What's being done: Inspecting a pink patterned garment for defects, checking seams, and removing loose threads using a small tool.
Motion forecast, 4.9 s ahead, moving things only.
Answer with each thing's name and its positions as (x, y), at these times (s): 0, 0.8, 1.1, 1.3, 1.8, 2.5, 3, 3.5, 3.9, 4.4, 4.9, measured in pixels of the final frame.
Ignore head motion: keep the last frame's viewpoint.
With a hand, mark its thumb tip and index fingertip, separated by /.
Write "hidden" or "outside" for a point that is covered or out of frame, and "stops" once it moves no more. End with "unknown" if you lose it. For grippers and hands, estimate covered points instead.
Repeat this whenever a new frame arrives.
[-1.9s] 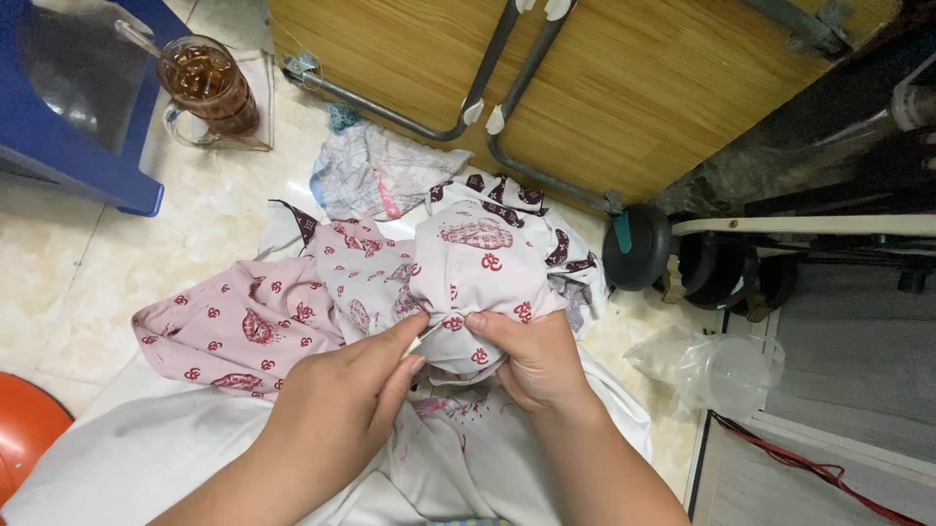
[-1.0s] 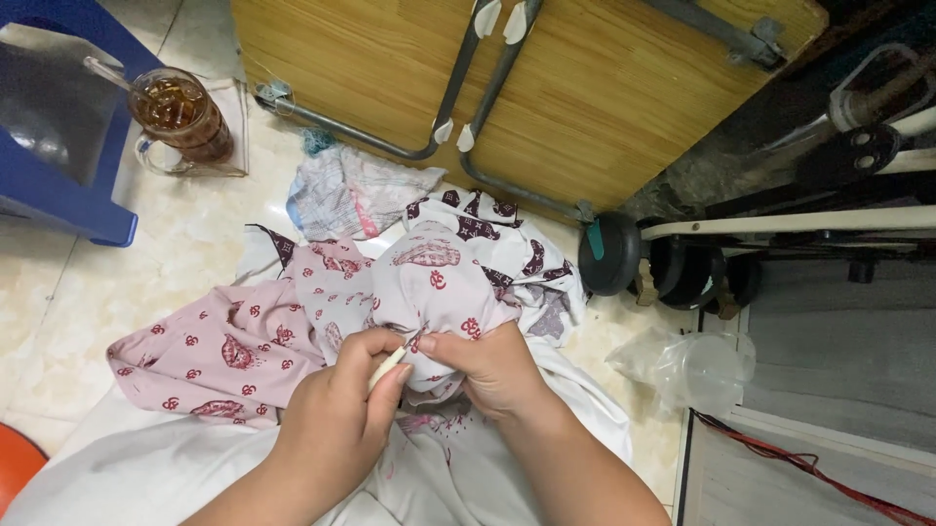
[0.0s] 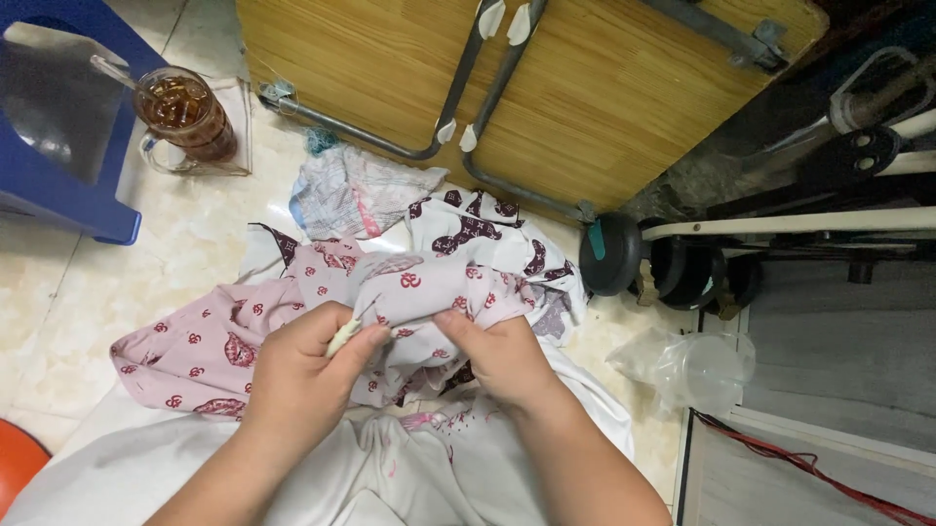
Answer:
pink patterned garment: (366, 307) (365, 308) (364, 308) (365, 306) (357, 309) (353, 316) (350, 318) (350, 317) (348, 318) (349, 306) (352, 300)
white-handled seam ripper: (345, 335) (353, 335) (354, 339) (363, 347) (339, 331) (398, 355) (397, 352) (397, 351) (396, 350) (366, 353) (355, 339)
left hand: (380, 332)/(366, 354) (379, 332)/(344, 357) (384, 338)/(347, 359) (390, 345)/(348, 369) (375, 321)/(362, 351) (397, 374)/(406, 340) (396, 370)/(404, 338) (395, 369)/(402, 339) (394, 366)/(401, 346) (391, 355)/(381, 330) (385, 334)/(384, 350)
right hand: (440, 313)/(434, 282) (439, 307)/(426, 282) (422, 320)/(420, 285) (434, 308)/(428, 308) (443, 305)/(432, 276) (457, 314)/(444, 275) (455, 313)/(441, 275) (455, 313)/(442, 274) (441, 321)/(433, 280) (439, 321)/(427, 280) (423, 336)/(414, 295)

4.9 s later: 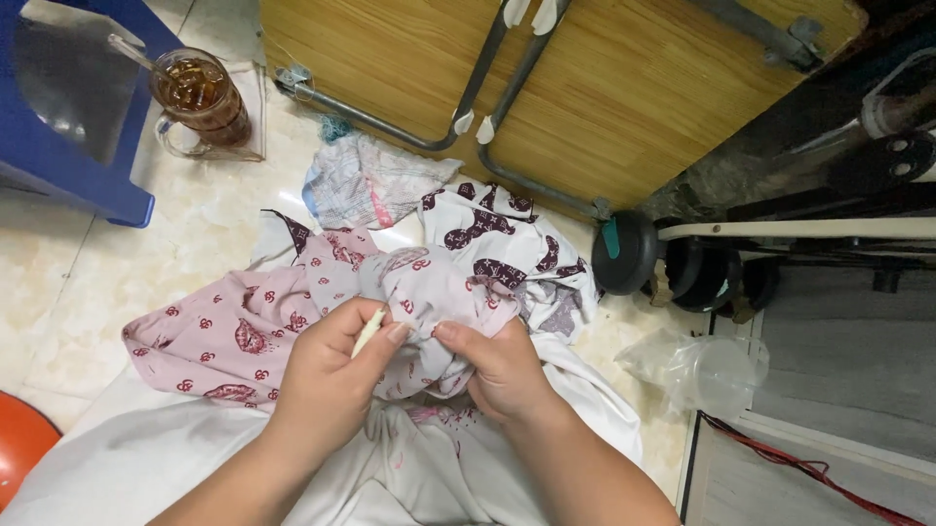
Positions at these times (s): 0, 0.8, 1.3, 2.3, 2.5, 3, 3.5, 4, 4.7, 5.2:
white-handled seam ripper: (370, 329) (377, 328) (410, 345) (382, 340) (374, 328) (358, 319) (401, 349) (407, 342) stops
left hand: (400, 325)/(399, 340) (400, 326)/(397, 344) (411, 361)/(415, 340) (394, 343)/(394, 332) (409, 329)/(395, 300) (386, 321)/(381, 339) (403, 364)/(414, 331) (407, 359)/(413, 326) (414, 354)/(415, 346) (418, 354)/(413, 346)
right hand: (439, 329)/(429, 286) (446, 323)/(439, 275) (458, 314)/(457, 276) (421, 338)/(425, 303) (430, 342)/(430, 293) (447, 325)/(437, 288) (450, 318)/(442, 282) (455, 317)/(446, 278) (435, 331)/(431, 286) (450, 321)/(440, 287)

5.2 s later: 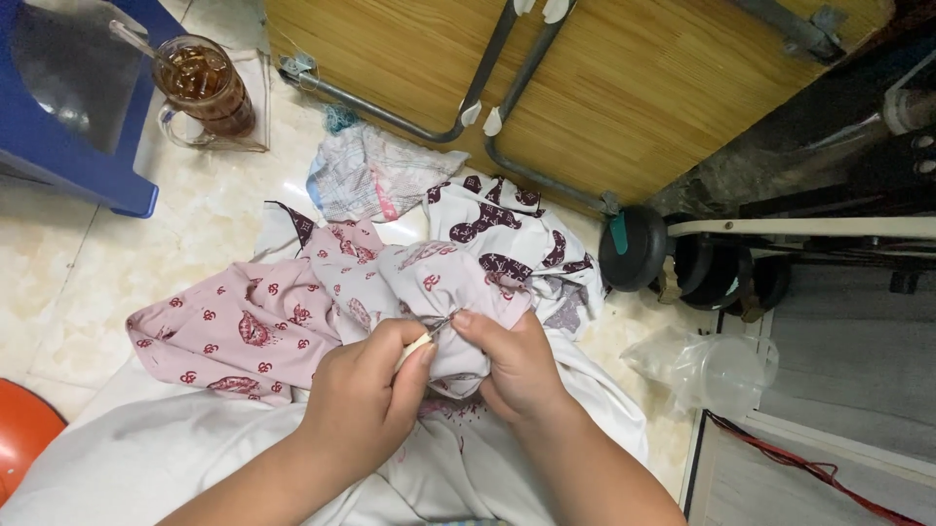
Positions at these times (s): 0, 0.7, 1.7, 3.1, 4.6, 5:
pink patterned garment: (373, 300) (374, 282) (391, 290) (402, 297) (389, 298) (385, 300)
white-handled seam ripper: (415, 345) (389, 324) (380, 302) (353, 299) (316, 307) (298, 300)
left hand: (423, 351)/(419, 343) (422, 326)/(418, 326) (406, 317)/(405, 326) (395, 325)/(368, 315) (368, 326)/(322, 331) (358, 321)/(309, 326)
right hand: (456, 318)/(446, 283) (440, 324)/(436, 285) (437, 337)/(437, 275) (524, 249)/(478, 241) (492, 362)/(509, 251) (495, 363)/(498, 249)

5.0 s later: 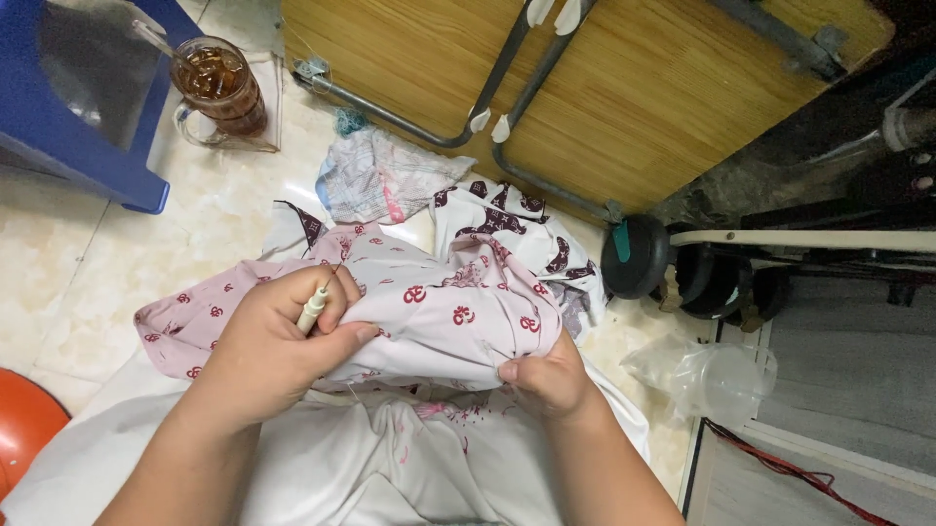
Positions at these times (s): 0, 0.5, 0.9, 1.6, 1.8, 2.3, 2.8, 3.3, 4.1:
pink patterned garment: (398, 307) (396, 310) (402, 313) (405, 312) (389, 318) (308, 293) (385, 328) (365, 296) (363, 317)
white-handled seam ripper: (314, 305) (331, 297) (324, 293) (334, 305) (294, 282) (356, 320) (341, 293) (386, 324) (247, 309)
left hand: (371, 327)/(325, 331) (396, 330)/(341, 330) (389, 319)/(331, 324) (394, 332)/(342, 337) (370, 313)/(312, 317) (399, 347)/(358, 346) (392, 312)/(356, 318) (437, 355)/(390, 352) (353, 317)/(281, 339)
right hand: (502, 370)/(507, 258) (444, 345)/(414, 283) (469, 300)/(433, 280) (491, 280)/(461, 274) (453, 319)/(444, 304) (417, 368)/(427, 371) (542, 292)/(512, 273) (545, 293)/(522, 282) (466, 385)/(460, 363)

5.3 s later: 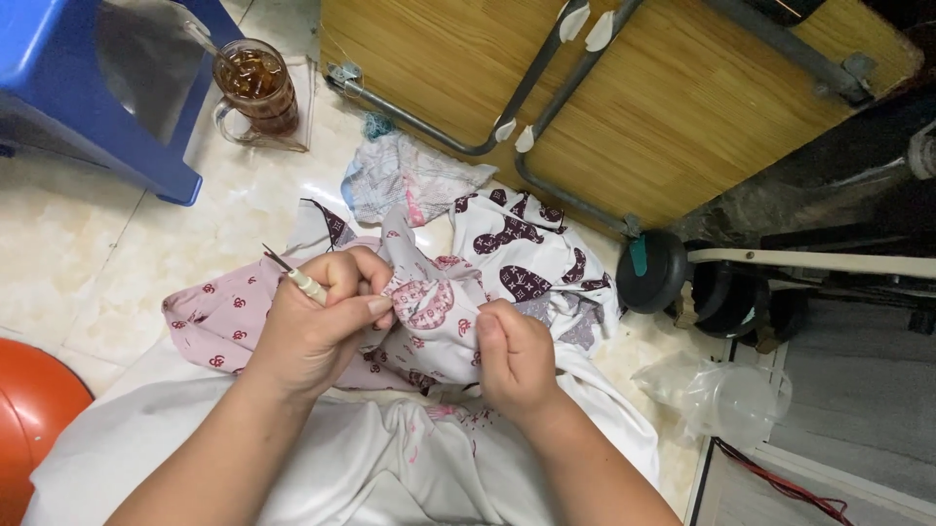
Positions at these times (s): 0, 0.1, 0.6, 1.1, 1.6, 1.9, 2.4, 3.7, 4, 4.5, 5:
pink patterned garment: (402, 319) (404, 318) (406, 317) (407, 310) (399, 286) (409, 316) (406, 320) (383, 306) stops
white-handled seam ripper: (301, 281) (294, 277) (306, 281) (296, 278) (376, 300) (329, 273) (323, 274) (446, 367) (443, 362) (443, 363) (433, 361)
left hand: (390, 304)/(331, 315) (383, 300)/(324, 312) (391, 303)/(335, 316) (386, 298)/(328, 315) (432, 319)/(389, 334) (403, 292)/(352, 306) (400, 293)/(351, 310) (436, 378)/(449, 358) (435, 375)/(449, 353) (435, 375)/(450, 358) (431, 369)/(439, 360)
right hand: (495, 313)/(471, 335) (505, 305)/(480, 329) (481, 310)/(465, 301) (474, 308)/(461, 313) (496, 295)/(468, 312) (544, 286)/(518, 308) (459, 310)/(454, 315) (501, 338)/(486, 354) (508, 336)/(494, 358) (501, 340)/(485, 358) (501, 334)/(483, 350)

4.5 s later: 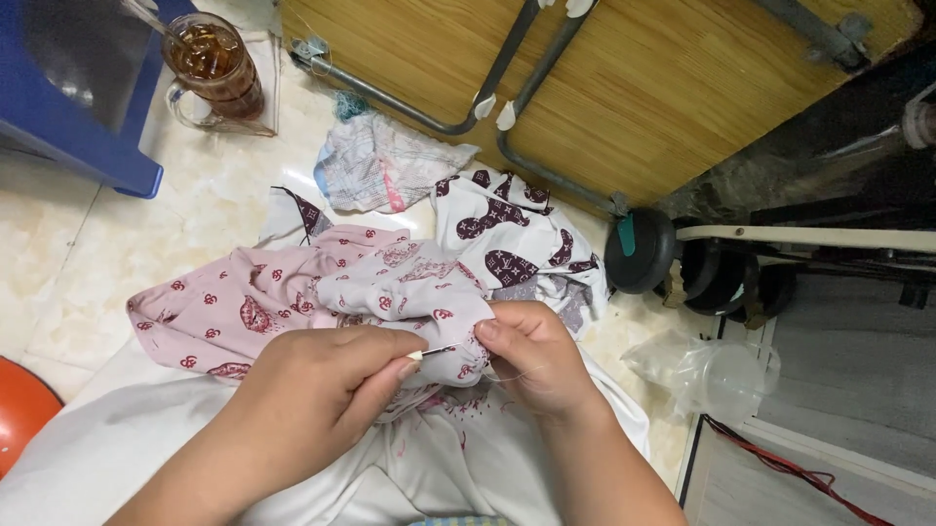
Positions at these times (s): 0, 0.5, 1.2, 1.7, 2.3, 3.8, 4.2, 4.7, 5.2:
pink patterned garment: (351, 300) (351, 296) (351, 298) (354, 292) (366, 284) (385, 317) (392, 298) (386, 313) (379, 341)
white-handled seam ripper: (417, 355) (405, 354) (402, 351) (428, 342) (374, 331) (345, 317) (374, 318) (393, 357) (359, 297)
left hand: (408, 368)/(424, 350) (403, 363)/(412, 352) (413, 355)/(422, 358) (424, 338)/(426, 353) (402, 341)/(409, 311) (371, 313)/(369, 320) (408, 335)/(403, 343) (424, 374)/(413, 382) (392, 303)/(397, 297)
right hand: (480, 327)/(465, 347) (480, 321)/(462, 338) (472, 324)/(462, 345) (454, 345)/(450, 333) (449, 331)/(444, 338) (453, 341)/(446, 343) (459, 354)/(447, 350) (492, 383)/(473, 378) (454, 376)/(434, 368)

